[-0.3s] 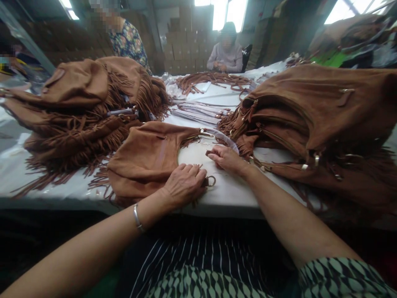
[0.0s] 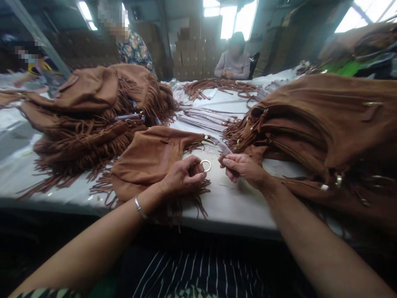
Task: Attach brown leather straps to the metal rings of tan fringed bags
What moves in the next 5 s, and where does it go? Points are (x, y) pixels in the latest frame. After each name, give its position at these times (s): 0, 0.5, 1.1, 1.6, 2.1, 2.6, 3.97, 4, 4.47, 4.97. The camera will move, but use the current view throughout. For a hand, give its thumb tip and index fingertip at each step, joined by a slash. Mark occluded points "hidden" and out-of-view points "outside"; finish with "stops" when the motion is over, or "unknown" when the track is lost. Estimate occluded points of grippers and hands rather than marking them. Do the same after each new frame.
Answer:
plastic-wrapped brown leather strap: (222, 147) (211, 143) (210, 147) (211, 148) (210, 146) (210, 146) (216, 148) stops
left hand: (205, 175)/(202, 168) (203, 169)/(202, 162) (204, 175)/(200, 162) (205, 182)/(204, 175) (206, 176)/(200, 168) (206, 176)/(207, 168) (214, 183)/(209, 178) (214, 183)/(208, 178) (214, 184)/(210, 178) (213, 190)/(213, 181)
right hand: (222, 161)/(224, 169) (208, 154)/(212, 165) (206, 159)/(211, 163) (206, 169)/(213, 172) (207, 160)/(209, 169) (212, 159)/(213, 164) (215, 163)/(223, 174) (215, 163)/(223, 174) (215, 163)/(222, 173) (216, 169)/(224, 179)

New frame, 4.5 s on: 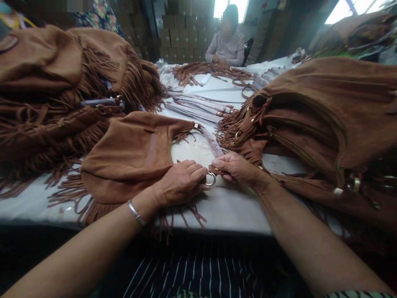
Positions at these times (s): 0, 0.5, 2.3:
tan fringed suede bag: (131, 159) (133, 159) (141, 149)
plastic-wrapped brown leather strap: (212, 144) (213, 147) (224, 144)
left hand: (211, 188)/(206, 179) (210, 194)/(209, 183) (210, 185)/(213, 174)
right hand: (212, 162)/(220, 173) (213, 169)/(222, 180) (217, 180)/(218, 188)

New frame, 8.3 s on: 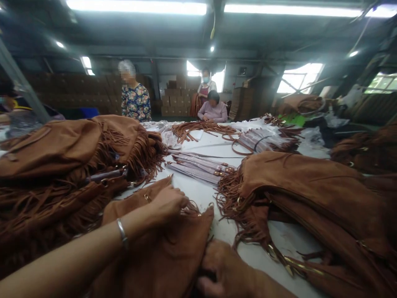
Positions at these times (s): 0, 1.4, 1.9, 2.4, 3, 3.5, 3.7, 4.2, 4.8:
tan fringed suede bag: (161, 244) (139, 256) (139, 256) (139, 256) (139, 256) (145, 233) (145, 224) (150, 258) (155, 278)
plastic-wrapped brown leather strap: hidden (196, 201) (222, 263) (227, 288) (184, 223) hidden hidden hidden (188, 202)
left hand: (188, 210)/(188, 213) (169, 179)/(180, 183) (202, 218)/(208, 235) unknown
right hand: (199, 275)/(199, 271) (210, 219)/(217, 221) (225, 252)/(224, 224) (178, 235)/(173, 234) (180, 230)/(178, 227) (181, 229)/(180, 234) (180, 231)/(178, 234) (184, 222)/(182, 225) (185, 200)/(187, 208)

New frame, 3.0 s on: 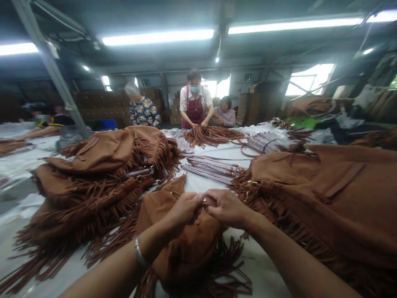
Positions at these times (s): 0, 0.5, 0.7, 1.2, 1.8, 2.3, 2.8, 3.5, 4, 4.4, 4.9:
tan fringed suede bag: (180, 236) (173, 220) (172, 213) (182, 234) (187, 248) stops
plastic-wrapped brown leather strap: (210, 201) hidden hidden hidden (209, 191) (221, 221) (219, 223) (218, 222) (220, 221) (222, 218) (226, 207)
left hand: (208, 191)/(202, 205) (184, 172)/(177, 176) (190, 173)/(184, 177) (200, 184)/(195, 184) (201, 201)/(203, 192) (197, 200)/(200, 193) (197, 199)/(195, 195) (196, 197)/(196, 191) (195, 199)/(195, 194) (196, 202)/(196, 196) (197, 203)/(198, 197)
right hand: (207, 207)/(205, 206) (203, 215)/(202, 219) (202, 217)/(201, 219) (206, 206)/(205, 210) (207, 190)/(208, 197) (200, 191)/(200, 195) (199, 190)/(200, 195) (198, 189)/(200, 195) (198, 189)/(201, 196) (199, 190)/(204, 197) (197, 196)/(208, 200)

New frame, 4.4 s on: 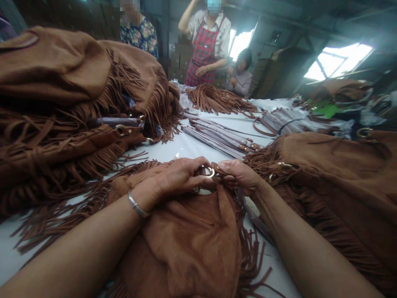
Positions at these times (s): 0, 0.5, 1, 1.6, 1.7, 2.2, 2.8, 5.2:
tan fringed suede bag: (186, 238) (188, 240) (186, 244) (186, 240) (185, 239) (186, 239) (188, 239) (207, 264)
plastic-wrapped brown leather strap: (251, 211) (268, 201) (283, 217) (288, 219) (290, 216) (295, 219) (294, 210) (258, 210)
left hand: (211, 181)/(209, 171) (211, 181)/(211, 173) (215, 191)/(216, 176) (217, 192)/(210, 180) (217, 192)/(212, 179) (217, 187)/(210, 178) (219, 186)/(214, 173) (268, 220)/(276, 238)
right hand: (217, 164)/(221, 174) (216, 173)/(230, 181) (219, 183)/(234, 192) (222, 183)/(237, 188) (225, 182)/(236, 186) (222, 182)/(237, 187) (226, 169)/(232, 175) (257, 188)/(254, 203)

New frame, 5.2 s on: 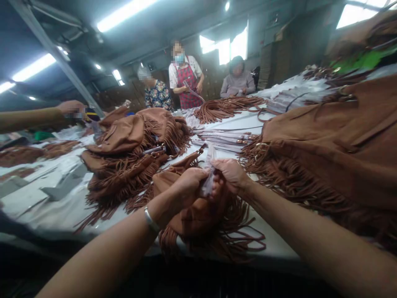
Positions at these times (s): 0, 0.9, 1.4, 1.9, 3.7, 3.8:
tan fringed suede bag: (192, 211) (192, 211) (192, 211) (192, 211) hidden (186, 200)
plastic-wrapped brown leather strap: (209, 170) (204, 169) (198, 156) (201, 164) (218, 166) (218, 167)
right hand: (208, 160)/(211, 169) (204, 176)/(205, 179) (202, 162)/(203, 165) (203, 173)/(207, 168) (222, 168)/(224, 176) (220, 173)/(226, 179)

